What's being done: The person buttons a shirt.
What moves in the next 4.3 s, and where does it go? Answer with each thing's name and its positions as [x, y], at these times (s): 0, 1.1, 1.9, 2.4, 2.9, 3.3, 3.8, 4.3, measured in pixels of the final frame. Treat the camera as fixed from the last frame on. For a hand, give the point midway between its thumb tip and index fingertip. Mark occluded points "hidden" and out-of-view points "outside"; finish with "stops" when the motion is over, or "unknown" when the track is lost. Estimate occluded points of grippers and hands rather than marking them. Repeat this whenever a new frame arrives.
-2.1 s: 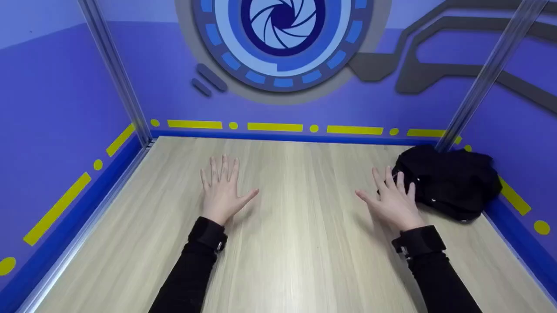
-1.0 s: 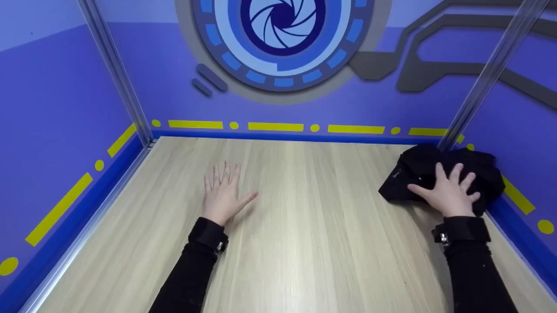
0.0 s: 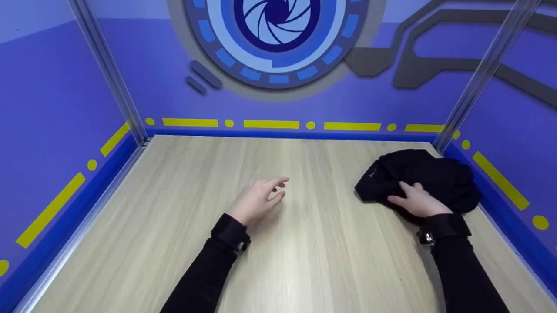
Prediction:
black button-up shirt: [419, 178] [349, 192] [347, 193] [339, 197] [315, 196] [308, 202] [306, 197] [313, 197]
left hand: [289, 189] [296, 212] [295, 212] [291, 184] [292, 165] [295, 163] [286, 161] [283, 180]
right hand: [397, 191] [325, 213] [325, 216] [313, 205] [302, 209] [324, 167] [333, 168] [348, 159]

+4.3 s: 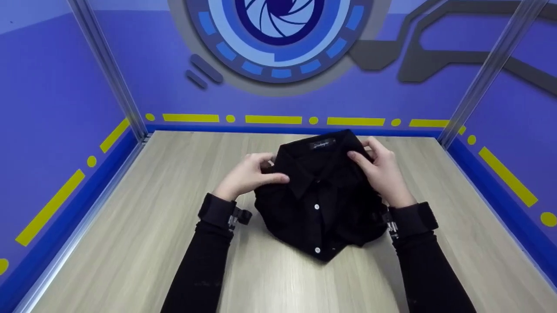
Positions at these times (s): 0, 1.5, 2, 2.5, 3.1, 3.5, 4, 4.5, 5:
black button-up shirt: [319, 195] [319, 193] [312, 195] [313, 208] [318, 208] [319, 198] [324, 195] [313, 199] [308, 197]
left hand: [286, 177] [241, 175] [217, 181] [299, 167] [306, 161] [286, 155] [294, 159] [259, 196] [251, 218]
right hand: [354, 155] [369, 149] [358, 152] [327, 170] [358, 184] [388, 175] [413, 163] [410, 175] [375, 204]

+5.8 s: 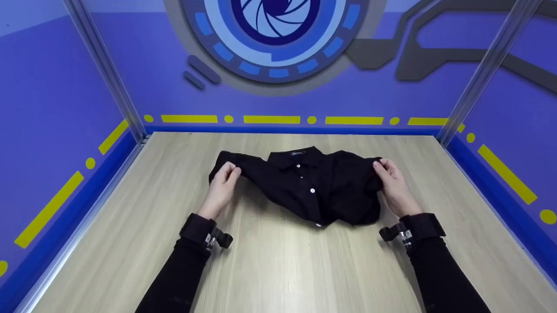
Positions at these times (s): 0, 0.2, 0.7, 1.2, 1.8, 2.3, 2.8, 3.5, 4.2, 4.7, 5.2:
black button-up shirt: [308, 186] [308, 186] [305, 189] [306, 190] [307, 190] [308, 193] [308, 191] [306, 199] [305, 202] [305, 193] [304, 192]
left hand: [242, 175] [245, 174] [254, 199] [258, 193] [267, 202] [269, 208] [266, 176] [257, 184] [254, 220] [258, 195] [254, 182]
right hand: [376, 167] [371, 164] [358, 208] [357, 190] [355, 194] [353, 217] [354, 181] [362, 184] [365, 224] [360, 192] [368, 189]

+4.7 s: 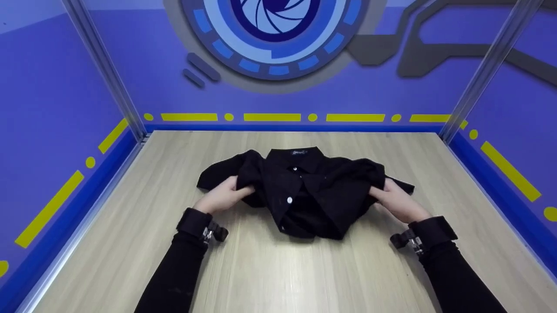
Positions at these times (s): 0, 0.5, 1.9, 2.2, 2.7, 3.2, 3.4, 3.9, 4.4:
left hand: [259, 194] [255, 180] [249, 196] [247, 193] [273, 204] [283, 224] [279, 205] [264, 189] [261, 197]
right hand: [361, 190] [369, 187] [364, 198] [370, 190] [369, 209] [366, 202] [369, 193] [377, 188] [376, 180]

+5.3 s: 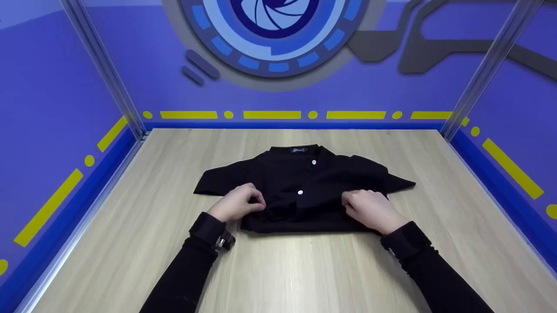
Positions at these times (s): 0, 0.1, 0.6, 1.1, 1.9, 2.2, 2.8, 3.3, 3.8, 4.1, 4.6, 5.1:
black button-up shirt: [308, 191] [308, 191] [309, 192] [309, 192] [309, 194] [309, 196] [310, 196] [312, 199] [312, 199] [311, 198] [307, 186] [308, 203]
left hand: [268, 210] [268, 210] [276, 221] [276, 208] [291, 223] [288, 212] [305, 226] [260, 205] [253, 230] [251, 207] [242, 181] [252, 213]
right hand: [350, 209] [349, 206] [349, 200] [340, 188] [346, 194] [340, 212] [332, 220] [376, 205] [389, 226] [377, 209] [373, 179] [374, 211]

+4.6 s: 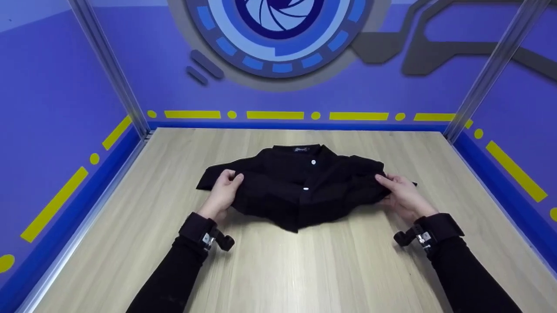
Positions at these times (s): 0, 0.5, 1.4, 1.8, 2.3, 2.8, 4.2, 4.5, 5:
black button-up shirt: [310, 186] [310, 203] [313, 213] [312, 213] [312, 212] [312, 213] [310, 213] [309, 217] [309, 218]
left hand: [245, 181] [255, 213] [250, 236] [244, 204] [216, 173] [219, 161] [254, 171] stops
right hand: [376, 180] [376, 212] [389, 234] [384, 195] [398, 187] [402, 167] [380, 159] [374, 166] [370, 173]

